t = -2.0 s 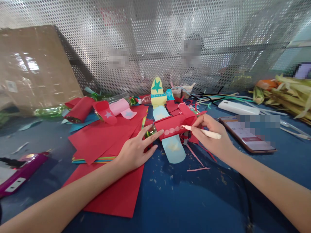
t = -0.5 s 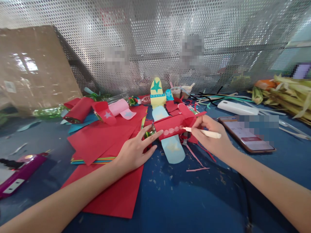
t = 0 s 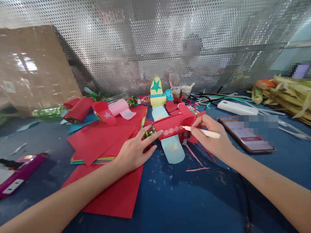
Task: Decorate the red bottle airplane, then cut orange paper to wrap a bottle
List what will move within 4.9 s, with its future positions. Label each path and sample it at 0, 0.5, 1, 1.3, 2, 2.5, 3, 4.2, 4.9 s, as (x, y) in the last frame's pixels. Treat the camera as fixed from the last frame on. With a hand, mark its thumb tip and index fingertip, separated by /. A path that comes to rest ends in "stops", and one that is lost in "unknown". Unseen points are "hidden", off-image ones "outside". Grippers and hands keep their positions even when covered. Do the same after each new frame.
white marker pen: (202, 131) (202, 131) (202, 132) (202, 132) (202, 131) (202, 132) (240, 104) (209, 117) (234, 111)
red bottle airplane with light blue wings: (170, 126) (170, 126) (170, 126) (170, 126) (170, 126) (170, 126) (170, 126) (169, 128) (170, 136)
left hand: (154, 145)/(160, 132) (154, 145)/(160, 132) (154, 145)/(160, 131) (154, 145)/(160, 131) (154, 145)/(160, 132) (154, 145)/(160, 131) (153, 142)/(158, 128) (134, 116)/(144, 121) (141, 95)/(152, 114)
right hand: (192, 129)/(196, 131) (192, 129)/(196, 130) (193, 129)/(197, 131) (193, 129)/(197, 131) (192, 129)/(196, 131) (193, 129)/(197, 131) (238, 95)/(230, 100) (196, 117)/(200, 115) (213, 111)/(217, 109)

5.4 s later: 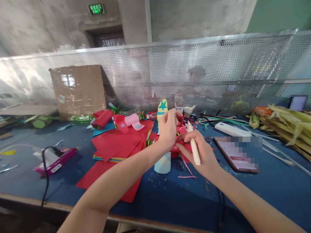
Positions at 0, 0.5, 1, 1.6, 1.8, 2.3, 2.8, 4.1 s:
white marker pen: (193, 144) (211, 126) (222, 129) (204, 138) (203, 139) (199, 141) stops
red bottle airplane with light blue wings: (168, 143) (172, 142) (171, 141) (170, 138) stops
left hand: (174, 111)/(180, 118) (177, 144)/(175, 141) (178, 149)/(177, 134) (177, 145)/(178, 138) stops
right hand: (180, 144)/(187, 143) (200, 122)/(202, 125) (211, 121)/(214, 126) (194, 131)/(194, 138) (192, 133)/(194, 137) (187, 136)/(193, 140) stops

